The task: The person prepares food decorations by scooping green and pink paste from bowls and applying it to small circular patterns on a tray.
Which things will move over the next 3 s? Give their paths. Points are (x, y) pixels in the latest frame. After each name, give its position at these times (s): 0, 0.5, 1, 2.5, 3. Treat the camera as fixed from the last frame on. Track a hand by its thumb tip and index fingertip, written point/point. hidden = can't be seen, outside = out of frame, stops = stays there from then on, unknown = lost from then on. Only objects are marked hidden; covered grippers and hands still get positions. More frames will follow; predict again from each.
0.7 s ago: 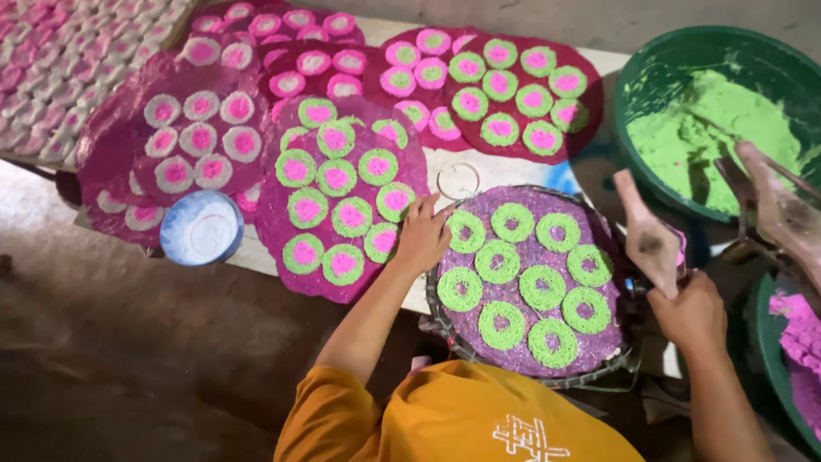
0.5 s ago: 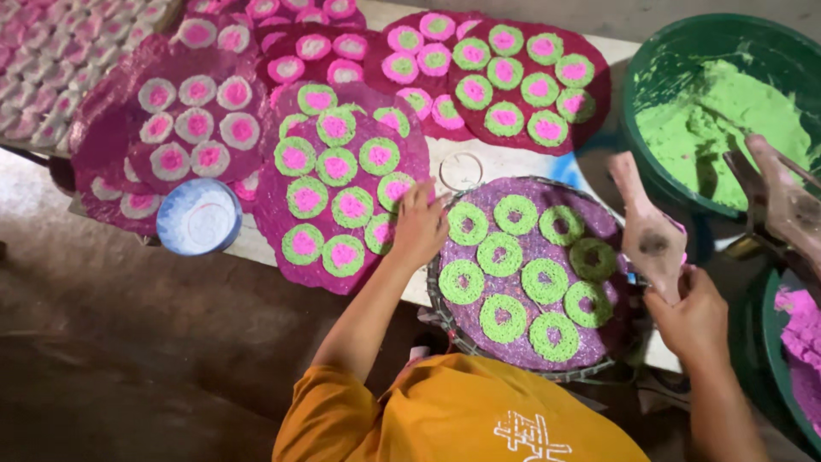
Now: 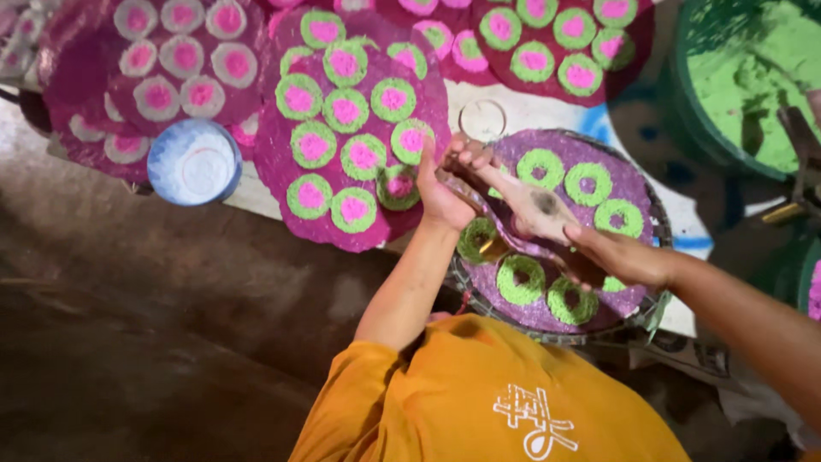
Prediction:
wooden dough press with brass nozzle: (541, 212) (515, 214) (541, 157) (573, 185) (566, 186)
left hand: (419, 135)/(453, 155) (407, 145)/(433, 163) (436, 76)/(458, 99) (483, 103)/(496, 127) (481, 107)/(496, 131)
right hand: (571, 227)/(563, 267) (543, 227)/(556, 265) (572, 168)/(580, 208) (603, 196)/(606, 239) (593, 198)/(594, 228)

